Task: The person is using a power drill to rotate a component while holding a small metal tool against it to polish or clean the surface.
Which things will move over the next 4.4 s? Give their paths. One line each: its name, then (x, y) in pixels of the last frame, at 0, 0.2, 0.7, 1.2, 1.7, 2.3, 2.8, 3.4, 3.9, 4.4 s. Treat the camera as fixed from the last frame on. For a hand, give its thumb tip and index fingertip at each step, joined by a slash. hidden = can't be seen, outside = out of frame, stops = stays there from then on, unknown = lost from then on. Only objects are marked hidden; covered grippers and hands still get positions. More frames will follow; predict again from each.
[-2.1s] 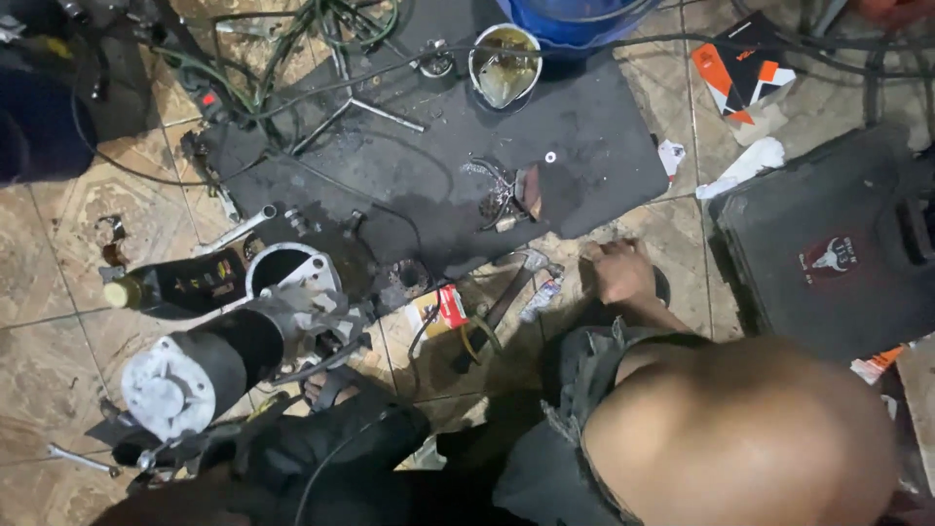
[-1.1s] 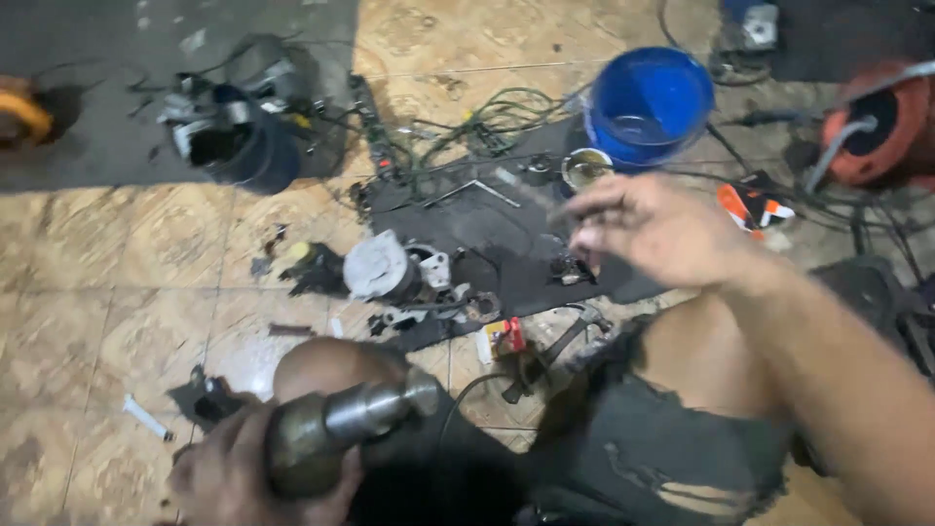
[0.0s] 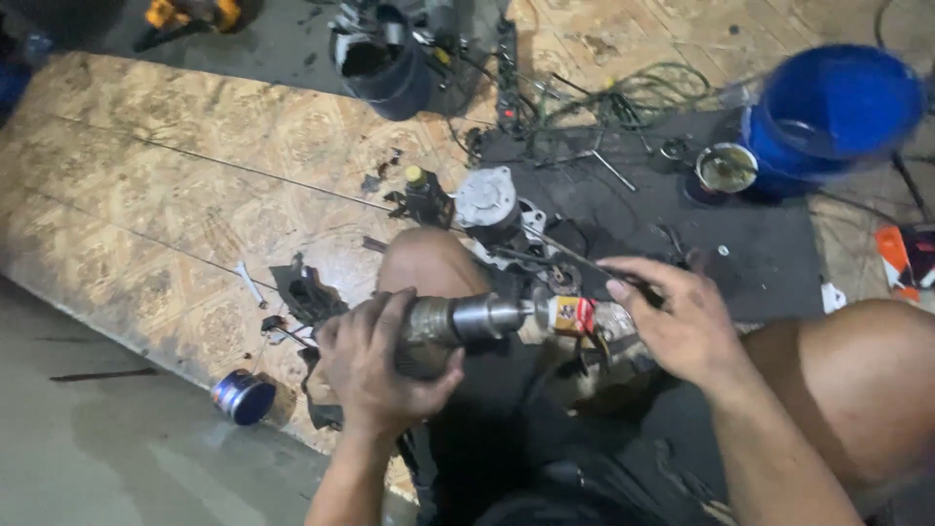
power drill with grinding disc: (424, 327) (426, 315) (395, 326) (400, 328) (406, 329) (408, 327) (408, 326) (414, 330) (434, 322) (418, 325)
long thin metal bolt: (596, 266) (594, 270) (607, 285) (608, 272) (625, 289) (624, 298) (627, 295) (653, 267) (668, 278) (637, 278)
left hand: (460, 347)/(408, 284) (450, 339)/(408, 274) (431, 352)/(373, 288) (426, 348)/(376, 287) (441, 357)/(393, 283) (440, 355)/(399, 286) (438, 358)/(398, 282) (431, 392)/(398, 290) (470, 366)/(407, 290) (449, 356)/(392, 300)
right hand: (622, 287)/(607, 258) (619, 287)/(611, 272) (615, 300)/(605, 285) (594, 283)/(583, 263) (576, 293)/(566, 284) (588, 315)/(562, 287) (589, 311)/(559, 286) (604, 273)/(594, 251) (620, 296)/(601, 266) (584, 296)/(572, 274)

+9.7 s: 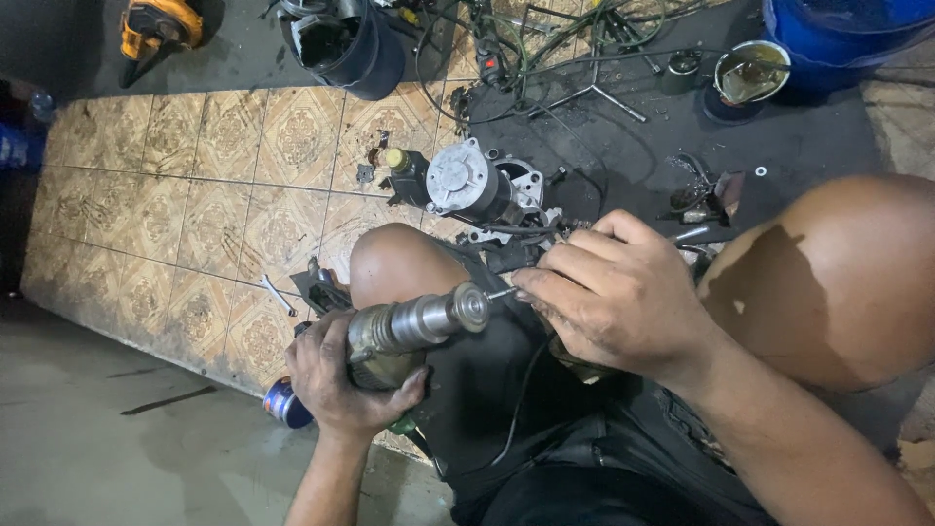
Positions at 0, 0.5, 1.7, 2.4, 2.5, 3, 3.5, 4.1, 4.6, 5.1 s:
power drill with grinding disc: (386, 338) (385, 338) (384, 338) (386, 336) (384, 335) (387, 339) (386, 340) (386, 341) (403, 348) (388, 341)
left hand: (426, 363)/(354, 314) (427, 362)/(354, 311) (428, 363)/(356, 313) (427, 362)/(355, 312) (427, 362)/(355, 312) (426, 369)/(352, 317) (426, 373)/(354, 318) (428, 374)/(354, 320) (446, 381)/(369, 319) (435, 368)/(353, 312)
right hand: (532, 279)/(521, 279) (533, 282)/(520, 278) (529, 285)/(518, 279) (529, 285)/(517, 279) (533, 287)/(518, 279) (544, 296)/(519, 283) (536, 292)/(517, 281) (536, 291)/(518, 282) (559, 303)/(536, 281) (554, 297)/(521, 275)

